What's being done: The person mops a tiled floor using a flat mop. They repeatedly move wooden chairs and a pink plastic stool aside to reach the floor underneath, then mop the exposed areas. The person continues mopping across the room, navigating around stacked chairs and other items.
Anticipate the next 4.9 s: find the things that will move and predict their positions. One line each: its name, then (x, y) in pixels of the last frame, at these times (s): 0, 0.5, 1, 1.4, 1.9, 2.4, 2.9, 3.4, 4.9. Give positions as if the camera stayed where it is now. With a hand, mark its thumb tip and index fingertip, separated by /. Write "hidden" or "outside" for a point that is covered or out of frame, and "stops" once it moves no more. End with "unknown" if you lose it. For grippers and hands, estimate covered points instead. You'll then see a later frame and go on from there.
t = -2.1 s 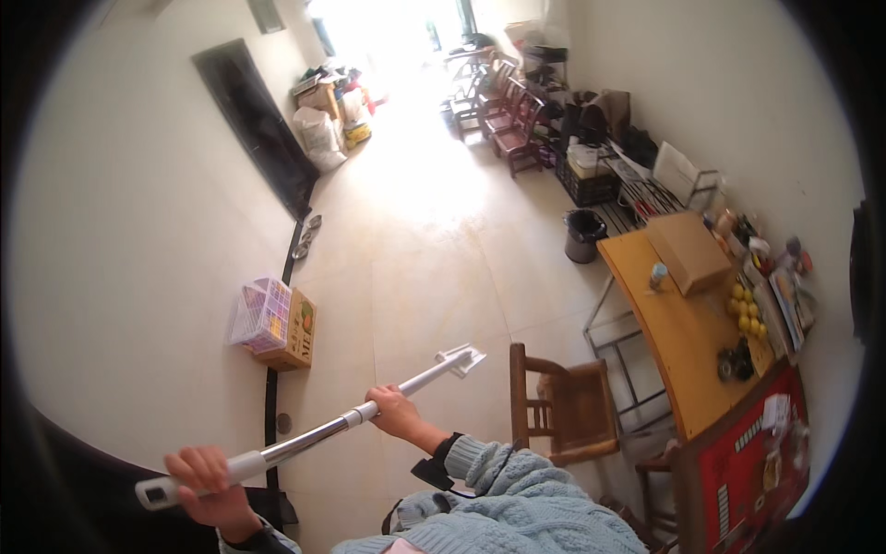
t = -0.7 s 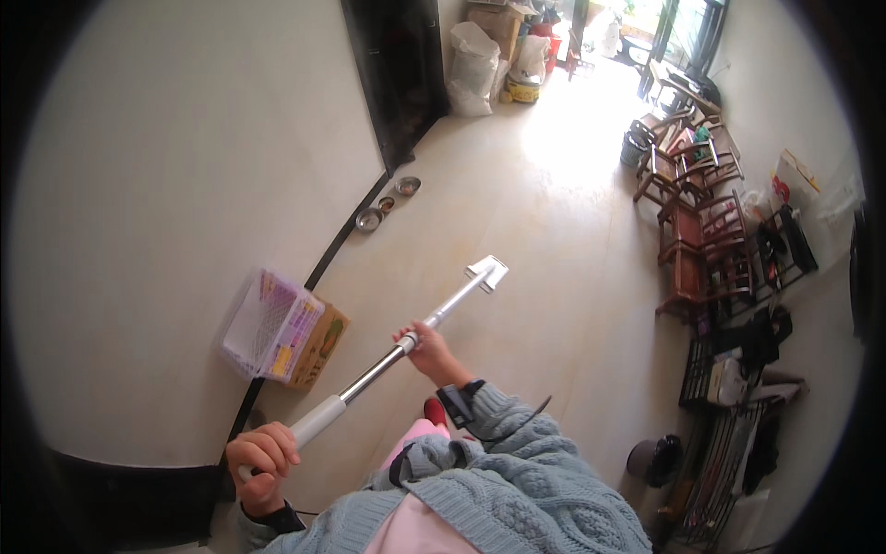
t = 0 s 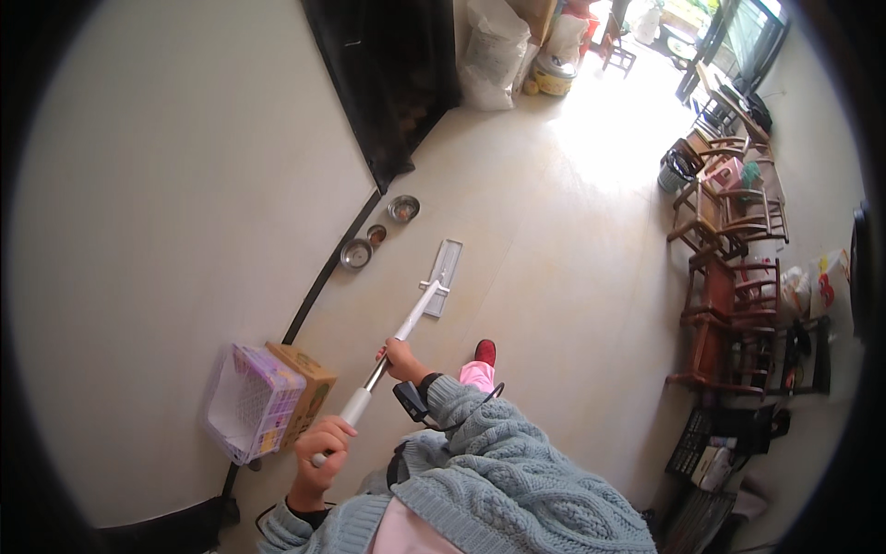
white flat mop: (404, 330) (439, 206) (453, 110) (519, 91) (563, 75) (601, 59) (617, 46) (646, 63) (609, 77)
left hand: (343, 452)/(340, 454) (431, 265)/(428, 263) (423, 110)/(426, 109) (487, 78)/(490, 78) (541, 45)/(543, 48) (600, 39)/(605, 38) (612, 27)/(613, 25) (636, 50)/(634, 48) (625, 56)/(618, 57)
right hand: (385, 341)/(384, 342) (417, 248)/(414, 252) (430, 142)/(430, 145) (499, 118)/(499, 122) (540, 99)/(540, 105) (585, 86)/(584, 90) (599, 60)/(599, 62) (638, 75)/(637, 77) (597, 79)/(596, 83)

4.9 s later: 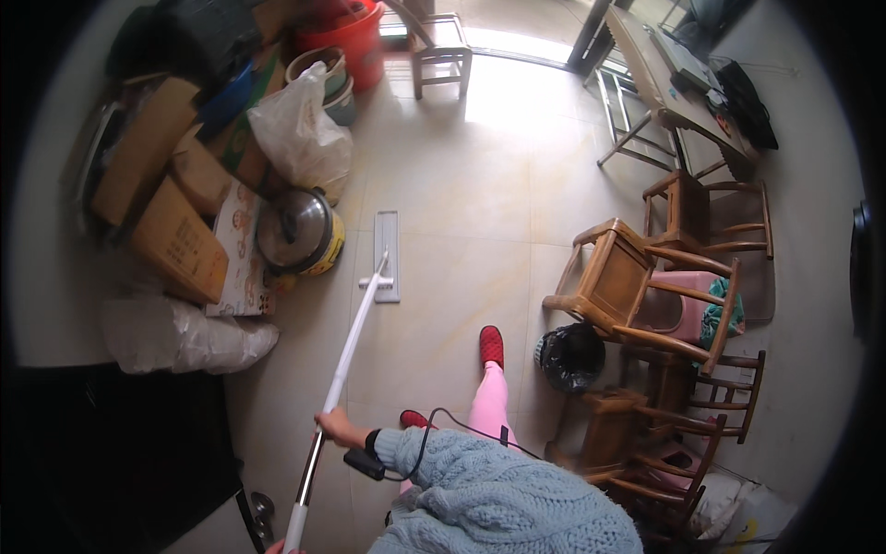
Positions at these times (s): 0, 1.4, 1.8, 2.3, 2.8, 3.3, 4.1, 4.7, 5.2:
white flat mop: (336, 388) (594, 185) (593, 121) (641, 113) (539, 154) (478, 199) (467, 188) (454, 163) (449, 182)
light brown wooden chair: (634, 284) (634, 284) (634, 284) (625, 309) (637, 282) (646, 165) (455, 91) (411, 101) (353, 106)
left hand: outside/(291, 544) (548, 213)/(539, 205) (513, 44)/(506, 44) (589, 6)/(586, 8) (446, 134)/(433, 123) (390, 227)/(380, 221) (416, 230)/(410, 233) (414, 206)/(413, 210) (413, 207)/(411, 208)
right hand: (315, 415)/(317, 421) (569, 199)/(564, 210) (547, 170)/(533, 175) (698, 342)/(715, 346) (701, 297)/(702, 292) (701, 134)/(702, 129) (495, 29)/(488, 28) (367, 29)/(359, 29) (302, 66)/(297, 59)

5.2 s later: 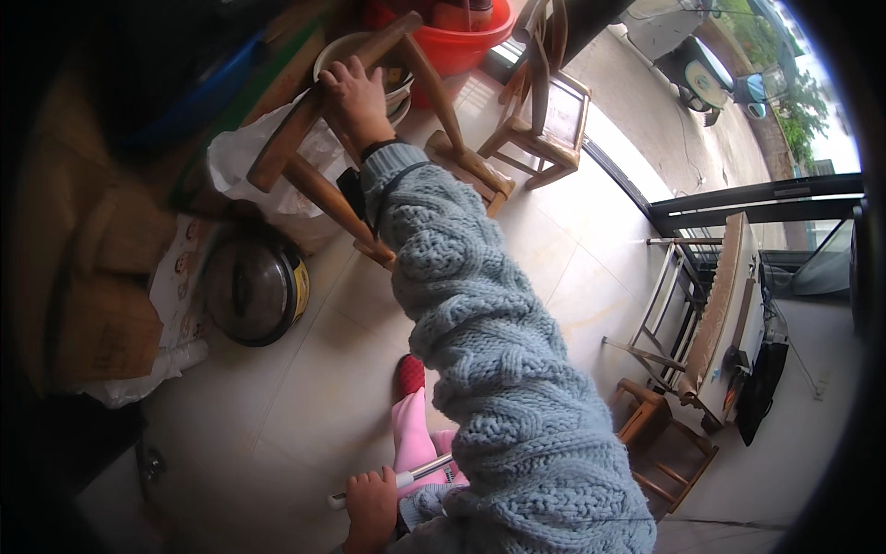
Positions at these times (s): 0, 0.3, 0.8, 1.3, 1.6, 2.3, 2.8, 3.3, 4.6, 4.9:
white flat mop: (436, 465) (482, 448) (521, 447) (577, 447) (554, 466) (600, 451) (706, 510) (716, 516) outside outside
light brown wooden chair: (388, 159) (426, 203) stops
brown wooden chair: (662, 450) (662, 450) (662, 450) (662, 450) (662, 450) (662, 450) (662, 450) (645, 438) (551, 457) (448, 444)
left hand: (384, 484)/(383, 476) (388, 489)/(388, 479) (429, 548)/(423, 531) (538, 542)/(528, 525) outside/(508, 553) outside/(685, 540) (748, 547)/(753, 531) (726, 548)/(728, 544) unknown
right hand: (327, 96)/(325, 76) (429, 297)/(439, 269) (503, 428)/(498, 435) (565, 422)/(556, 426) (540, 437)/(529, 443) (563, 403)/(542, 409) (648, 474)/(649, 475) (667, 485)/(664, 488) (612, 509)/(611, 492) (528, 498)/(518, 483)

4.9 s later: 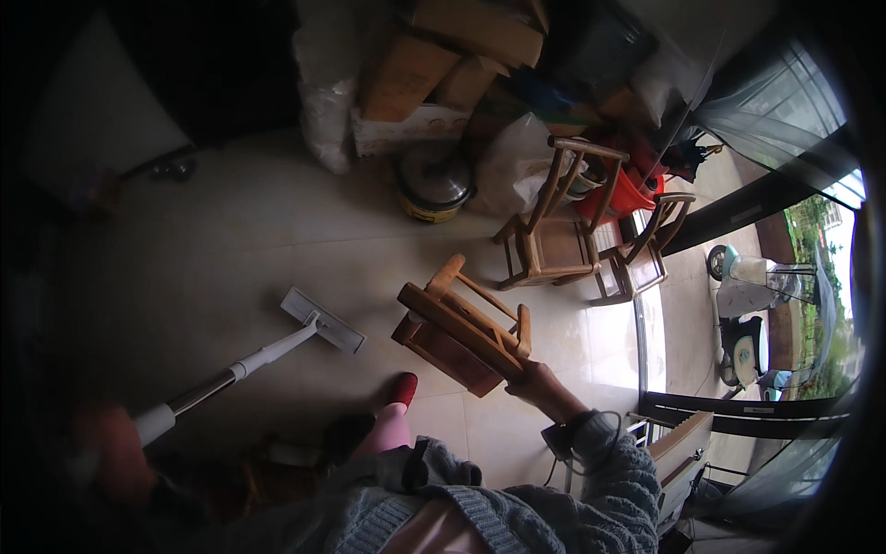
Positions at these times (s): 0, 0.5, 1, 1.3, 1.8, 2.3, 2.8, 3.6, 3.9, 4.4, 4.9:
white flat mop: (246, 366) (220, 398) (289, 385) (348, 365) (456, 407) (566, 535) outside (542, 518) (573, 534) (552, 553) (507, 469)
brown wooden chair: (464, 332) (448, 287) (444, 247) (441, 235) stops
left hand: (106, 457)/(101, 451) (126, 477)/(122, 476) (238, 363)/(229, 363) (286, 354)/(277, 354) (244, 367)/(226, 352) outside outside (635, 551)/(632, 549) outside outside (566, 481)/(564, 469)
right hand: (510, 386)/(513, 369) (500, 268)/(501, 253) (478, 181)/(480, 165) (432, 214)/(438, 189) (411, 396)/(381, 401) (538, 501)/(533, 502) (557, 537)/(554, 537) (524, 481)/(520, 479) (562, 505)/(558, 505) (535, 524)/(530, 519) (486, 431)/(475, 424)

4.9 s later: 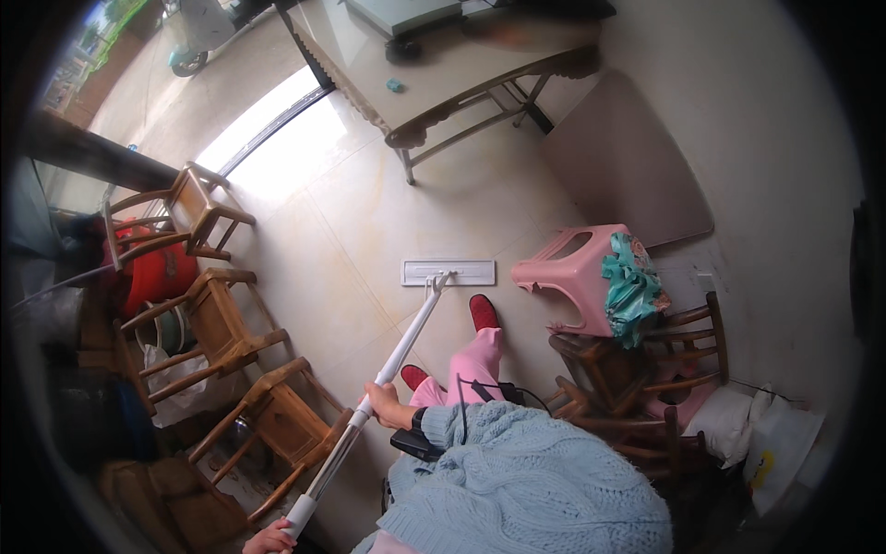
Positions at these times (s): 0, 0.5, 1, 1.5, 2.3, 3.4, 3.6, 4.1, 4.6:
white flat mop: (371, 399) (403, 309) (419, 230) (382, 374) (345, 385) (296, 406) (303, 461) (338, 504) (392, 520)
left hand: (280, 545)/(278, 534) (334, 464)/(325, 453) (370, 336)/(368, 331) (333, 496)/(329, 491) (332, 519)/(327, 508) (289, 527)/(292, 525) outside outside outside
right hand: (367, 384)/(369, 390) (418, 275)/(418, 279) (432, 212)/(434, 215) (391, 351)/(392, 355) (348, 352)/(348, 355) (290, 379)/(293, 383) (300, 442)/(302, 445) (334, 468)/(333, 471) (463, 366)/(459, 368)

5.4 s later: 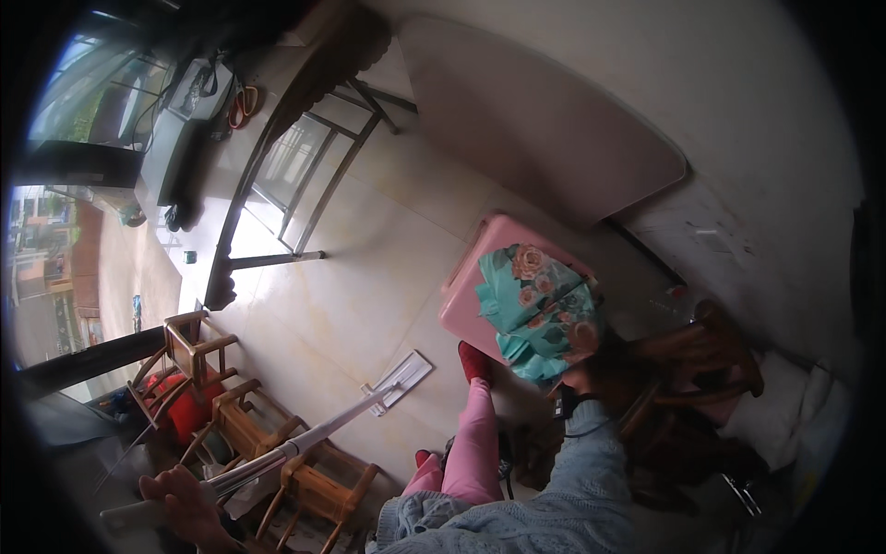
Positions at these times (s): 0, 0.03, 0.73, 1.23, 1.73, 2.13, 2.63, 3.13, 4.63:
white flat mop: (305, 442) (306, 438) (311, 409) (283, 445) (331, 486) (391, 419) (409, 375) (344, 492) outside
pink plastic stool with teal floral fabric: (515, 294) (508, 291) (374, 189) (368, 196) stops
left hand: (167, 505)/(141, 474) (166, 501)/(140, 469) (147, 467)/(156, 476) (151, 488)/(163, 502) unknown
right hand: (559, 362)/(554, 356) (552, 361)/(547, 354) (375, 204)/(379, 207) (378, 406)/(386, 411) (365, 412)/(363, 414) (430, 330)/(432, 340) (437, 297)/(442, 305) (365, 428)/(366, 432) (392, 430)/(396, 435)

